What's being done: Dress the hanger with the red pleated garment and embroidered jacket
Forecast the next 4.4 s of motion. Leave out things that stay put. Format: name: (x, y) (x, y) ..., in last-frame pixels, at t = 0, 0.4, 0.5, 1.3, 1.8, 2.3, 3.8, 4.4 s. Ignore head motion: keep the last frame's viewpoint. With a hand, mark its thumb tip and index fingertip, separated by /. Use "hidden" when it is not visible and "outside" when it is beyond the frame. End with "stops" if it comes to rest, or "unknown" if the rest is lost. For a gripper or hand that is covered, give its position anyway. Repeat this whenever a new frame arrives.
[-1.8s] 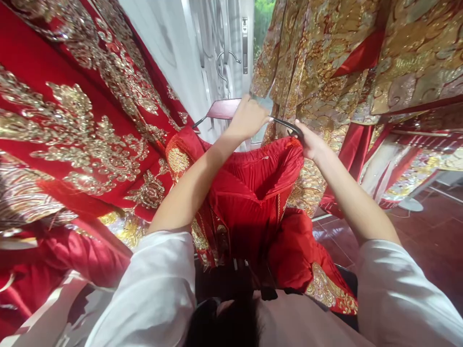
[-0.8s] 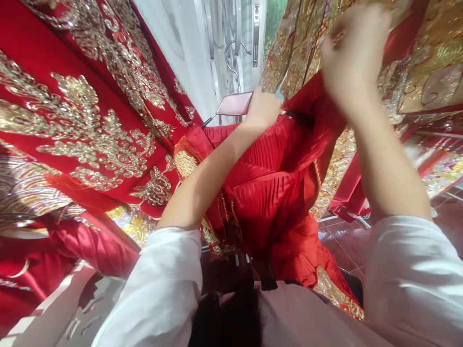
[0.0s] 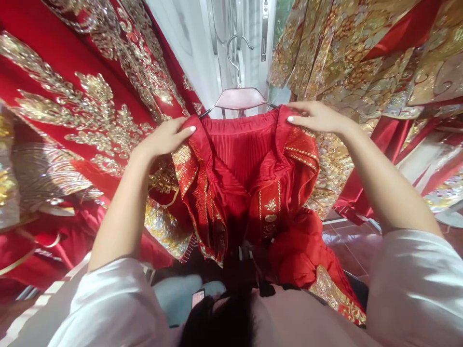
pink hanger with metal hook: (241, 98) (240, 99) (240, 99) (248, 96) (228, 99) (227, 97) (238, 98) (254, 97)
red pleated garment with gold panels: (242, 183) (244, 183) (244, 182) (247, 184) (250, 176) (248, 177) stops
left hand: (195, 129)/(194, 132) (197, 126)/(192, 138) (195, 122)/(185, 134) (245, 104)/(249, 98) (273, 96)/(268, 107) (266, 108)/(276, 96) (203, 105)/(205, 121) (254, 109)/(264, 94)

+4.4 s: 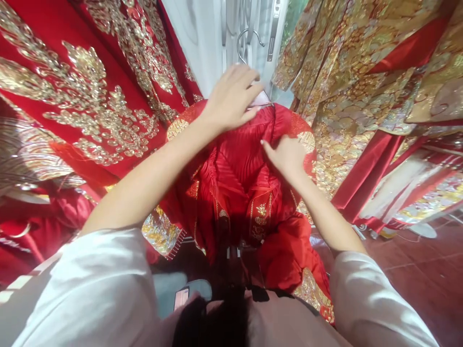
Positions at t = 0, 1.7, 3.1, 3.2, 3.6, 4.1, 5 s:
pink hanger with metal hook: (259, 97) (232, 96) (228, 94) (247, 93) (245, 97) stops
red pleated garment with gold panels: (242, 178) (252, 176) (248, 179) (243, 179) (240, 179) (247, 179) (241, 176)
left hand: (258, 109)/(269, 96) (275, 94)/(273, 105) (275, 101)/(272, 106) (265, 94)/(272, 95) (204, 113)/(199, 126) (200, 104)/(189, 126) (201, 96)/(198, 112)
right hand: (269, 140)/(279, 143) (355, 60)/(338, 39) (299, 116)/(304, 127) (295, 124)/(300, 134) (297, 134)/(309, 142) (312, 100)/(315, 110) (281, 105)/(281, 116)

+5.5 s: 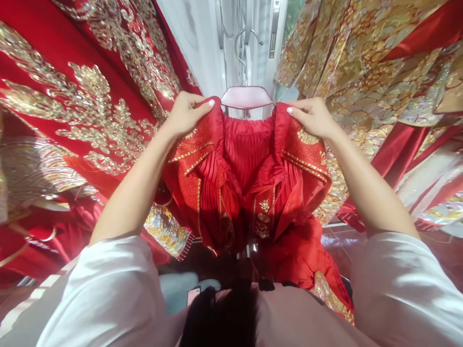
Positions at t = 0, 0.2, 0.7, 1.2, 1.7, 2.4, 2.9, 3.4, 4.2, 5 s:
left hand: (214, 101)/(202, 116) (213, 107)/(199, 125) (204, 152)/(204, 149) (243, 213)/(243, 208) (243, 225)/(246, 228) (240, 203)/(243, 204) (243, 210)/(247, 213) (239, 209)/(240, 213) (244, 187)/(251, 194) (241, 193)/(240, 207)
right hand: (287, 110)/(279, 109) (291, 118)/(284, 108) (295, 157)/(291, 159) (241, 208)/(242, 212) (242, 209)/(245, 212) (243, 200)/(244, 207) (245, 182)/(242, 194) (243, 209)/(245, 214) (248, 216)/(250, 221) (248, 191)/(247, 182)

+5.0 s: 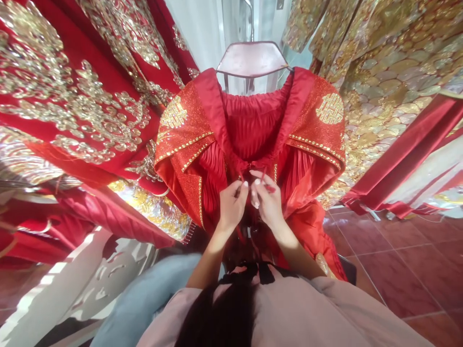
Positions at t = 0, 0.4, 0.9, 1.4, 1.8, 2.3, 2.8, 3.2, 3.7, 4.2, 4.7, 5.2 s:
left hand: (247, 183)/(245, 198) (242, 168)/(230, 157) (157, 107)/(140, 111) unknown
right hand: (255, 181)/(252, 171) (270, 167)/(262, 163) (338, 111)/(329, 112) (305, 94)/(294, 87) (265, 136)/(274, 138) (251, 127)/(252, 137) (263, 130)/(256, 123) (251, 129)/(248, 133) (282, 111)/(287, 117) (273, 104)/(294, 111) (280, 105)/(291, 117) (282, 105)/(293, 114)

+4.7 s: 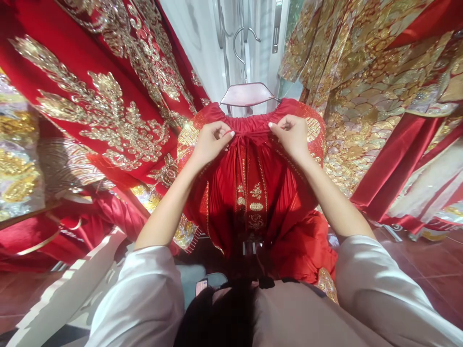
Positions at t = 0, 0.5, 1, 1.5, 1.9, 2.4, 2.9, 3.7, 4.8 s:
left hand: (233, 133)/(230, 138) (222, 136)/(223, 138) (241, 136)/(248, 135) (241, 138)/(246, 137) (224, 139)/(227, 139) (231, 134)/(221, 144) (209, 120)/(205, 110) (213, 110)/(203, 124) (200, 114)/(198, 130)
right hand: (269, 125)/(279, 134) (271, 125)/(281, 132) (251, 137)/(248, 138) (254, 156)/(252, 158) (257, 156)/(258, 164) (270, 112)/(286, 128) (312, 114)/(314, 112) (289, 101)/(292, 111) (299, 100)/(305, 118)

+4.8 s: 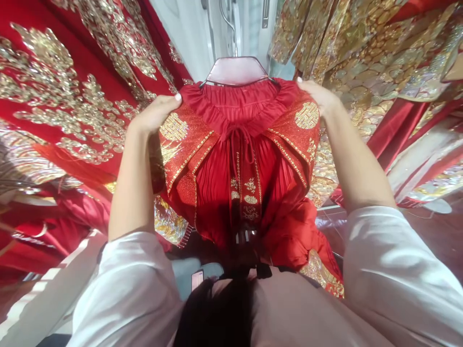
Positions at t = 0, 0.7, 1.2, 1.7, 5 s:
red pleated garment with gold panels: (242, 164) (243, 164) (242, 164) (239, 155) (239, 155)
red gold-embroidered jacket: (304, 246) (304, 246) (304, 246) (299, 243) (90, 112)
left hand: (184, 95)/(183, 116) (175, 93)/(190, 121) (188, 142)/(161, 118) (274, 243)/(280, 236) (193, 92)/(190, 99)

